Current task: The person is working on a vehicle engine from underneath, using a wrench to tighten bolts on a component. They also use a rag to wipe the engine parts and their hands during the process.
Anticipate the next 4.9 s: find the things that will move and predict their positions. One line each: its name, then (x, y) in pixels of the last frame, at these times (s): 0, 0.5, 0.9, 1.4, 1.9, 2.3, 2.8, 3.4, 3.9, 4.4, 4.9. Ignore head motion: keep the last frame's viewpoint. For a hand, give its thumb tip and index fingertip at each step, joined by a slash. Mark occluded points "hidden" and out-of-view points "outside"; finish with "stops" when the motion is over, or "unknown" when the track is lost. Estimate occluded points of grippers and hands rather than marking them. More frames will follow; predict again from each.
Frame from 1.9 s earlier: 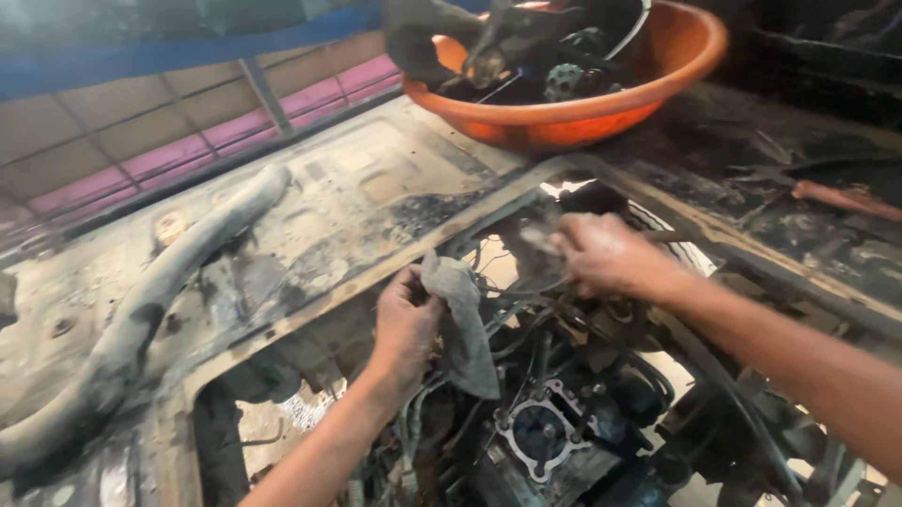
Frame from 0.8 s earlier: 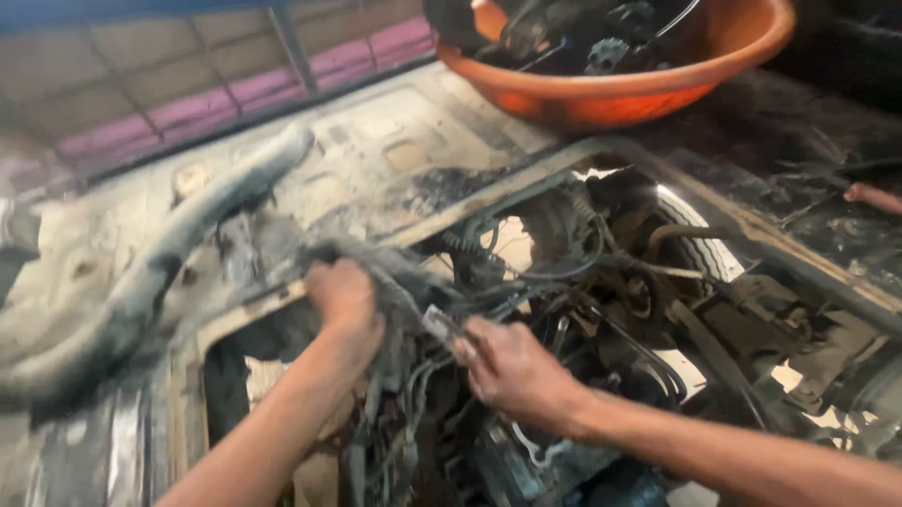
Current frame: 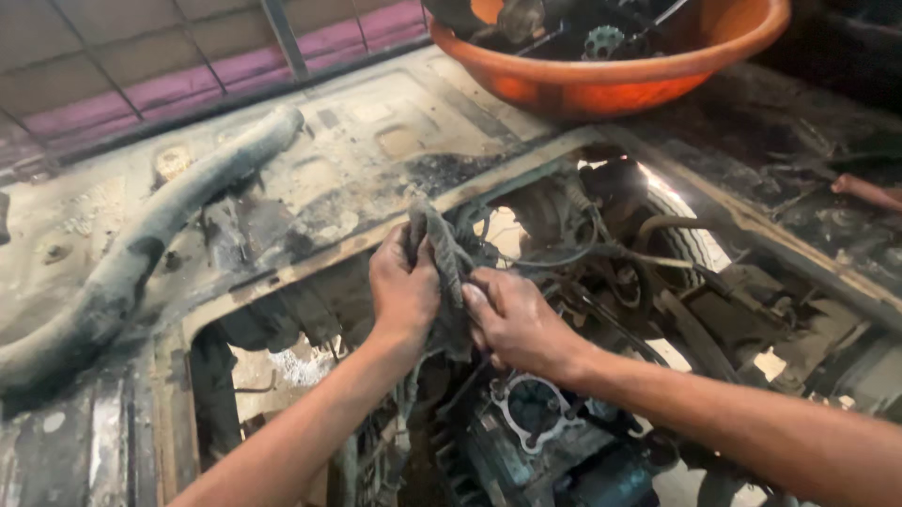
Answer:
grey rag: (444, 275) (454, 254) (472, 272) (446, 250) (314, 211) stops
small flat metal tool: (468, 270) (477, 240) (494, 246) (514, 253) (534, 259) (522, 281) (460, 375) (476, 404) (471, 294) (505, 289) (509, 301)
left hand: (433, 228)/(435, 226) (422, 234)/(443, 245) (485, 280)/(485, 247) (437, 228)/(450, 244) (301, 195)/(273, 177) (438, 257)/(446, 233) (456, 376)/(458, 367) (460, 415)/(460, 412) (469, 318)/(467, 309) (510, 302)/(504, 296) (520, 314)/(514, 305)
right hand: (466, 291)/(469, 315) (485, 262)/(475, 273) (473, 285)/(473, 271) (474, 300)/(470, 273) (569, 281)/(563, 256) (548, 297)/(535, 279) (516, 308)/(514, 286) (549, 272)/(546, 259) (569, 279)/(565, 256) (567, 309)/(556, 298) (531, 331)/(540, 325)

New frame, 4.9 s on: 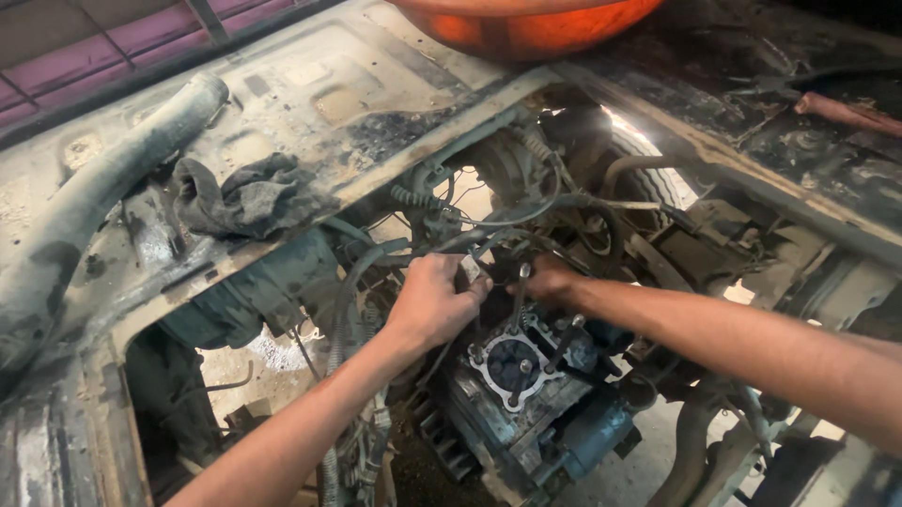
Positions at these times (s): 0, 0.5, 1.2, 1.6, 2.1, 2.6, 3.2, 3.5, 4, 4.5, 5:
small flat metal tool: (474, 270) (466, 274) (457, 263) (458, 260) (461, 258) (479, 270) hidden hidden hidden hidden hidden
thin white tube: hidden (509, 281) (531, 299) (527, 290) (640, 308) (612, 288) (650, 291) stops
left hand: (486, 283)/(480, 273) (471, 290)/(464, 283) (468, 272)/(460, 254) (468, 260)/(467, 252) (469, 267)/(462, 257) (490, 277)/(480, 274) (447, 290)/(444, 285) (440, 317)/(439, 303) (449, 324)/(449, 312) stops
right hand: (509, 293)/(519, 286) (562, 277)/(559, 274) (580, 382)/(560, 361) (564, 278)/(540, 260) (610, 289)/(606, 290) (514, 279)/(499, 273) (586, 238)/(595, 260) (592, 281)/(589, 291) (530, 257)/(535, 297) (552, 267)/(550, 271) (543, 291)/(542, 273)

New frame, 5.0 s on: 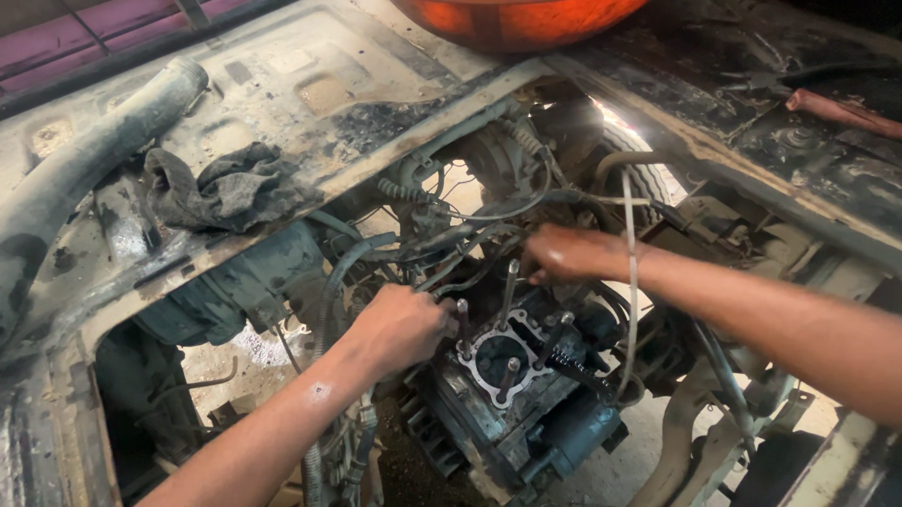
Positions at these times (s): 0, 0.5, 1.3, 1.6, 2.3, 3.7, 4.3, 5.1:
small flat metal tool: hidden hidden hidden hidden hidden (453, 351) (435, 352) (442, 331)
left hand: (432, 324)/(441, 311) (430, 330)/(435, 323) (435, 332)/(441, 327) (438, 332)/(441, 325) (435, 332)/(441, 321) (445, 345)/(447, 327) (437, 349)/(433, 334) (434, 343)/(436, 332)
right hand: (532, 286)/(531, 268) (542, 300)/(540, 300) (567, 262)/(562, 259) (582, 269)/(581, 272) (583, 218)/(595, 217) (470, 244)/(478, 234) (408, 335)/(395, 310) (477, 321)/(441, 316)

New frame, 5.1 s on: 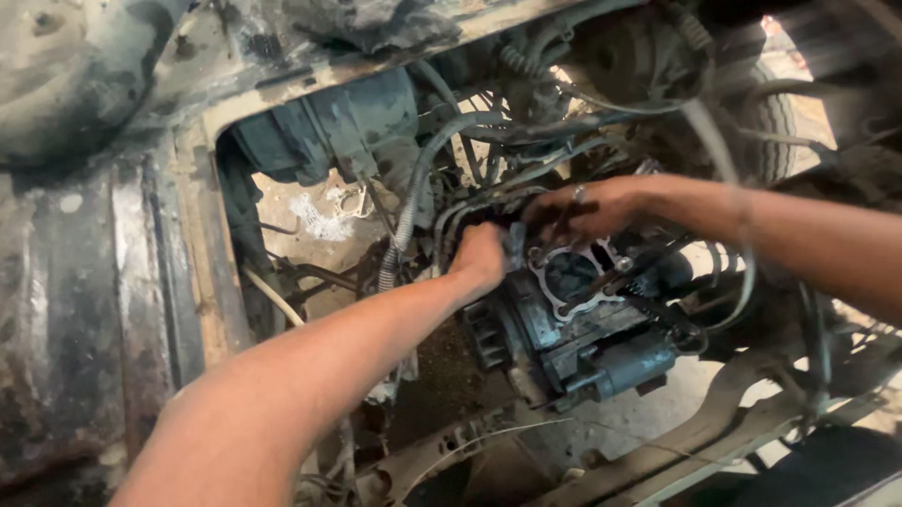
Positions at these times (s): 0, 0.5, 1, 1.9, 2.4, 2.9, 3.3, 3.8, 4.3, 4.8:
small flat metal tool: (514, 246) (497, 251) (495, 266) (491, 263) (493, 256) (500, 264) (501, 260) (499, 273) (501, 277) (492, 274)
left hand: (505, 255)/(507, 247) (497, 246)/(488, 249) (486, 254)/(481, 254) (489, 265)/(481, 256) (498, 261)/(489, 251) (500, 260)/(489, 258) (493, 261)/(481, 254) (501, 265)/(483, 257) (501, 270)/(491, 260) (491, 266)/(483, 257)
right hand: (564, 238)/(526, 227) (506, 239)/(498, 231) (502, 246)/(499, 242) (497, 250)/(486, 240) (504, 247)/(489, 238) (512, 254)/(491, 244) (511, 251)/(493, 243) (513, 263)/(497, 255) (508, 260)/(497, 258) (501, 258)/(493, 246)

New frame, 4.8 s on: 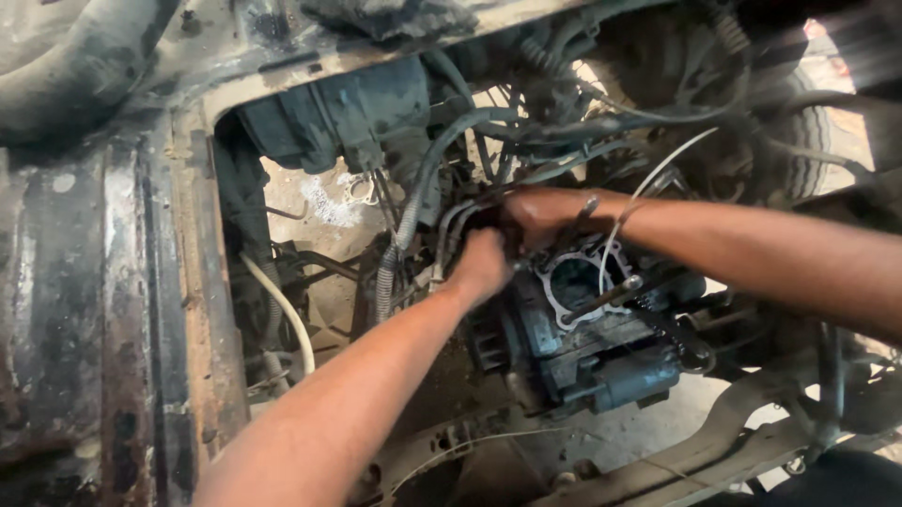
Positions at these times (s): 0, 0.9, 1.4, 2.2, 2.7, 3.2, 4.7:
left hand: (517, 256)/(510, 247) (523, 260)/(511, 251) (516, 255)/(517, 249) (524, 279)/(522, 265) (528, 259)/(521, 245) (528, 270)/(513, 256) (530, 262)/(511, 258)

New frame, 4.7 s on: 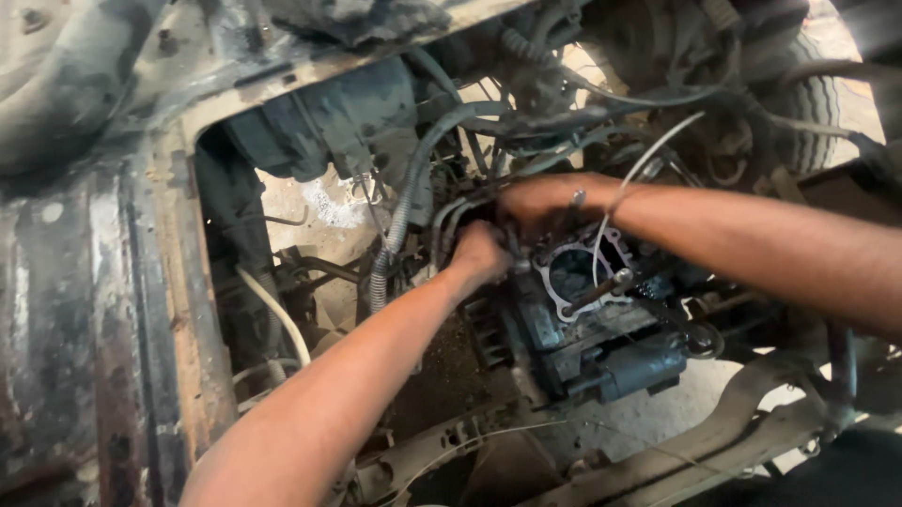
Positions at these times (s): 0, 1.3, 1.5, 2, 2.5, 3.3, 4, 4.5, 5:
left hand: (524, 257)/(505, 254) (522, 250)/(506, 246) (513, 258)/(499, 249) (519, 264)/(502, 252) (525, 271)/(510, 258) (532, 275)/(512, 264) (524, 275)/(507, 256) (527, 279)/(522, 263) (529, 266)/(518, 253)
right hand: (531, 244)/(514, 237) (526, 245)/(508, 236) (523, 242)/(515, 235) (524, 255)/(514, 241) (525, 250)/(510, 239) (529, 250)/(519, 241) (528, 250)/(520, 235) (519, 248)/(530, 243) (523, 233)/(533, 233)

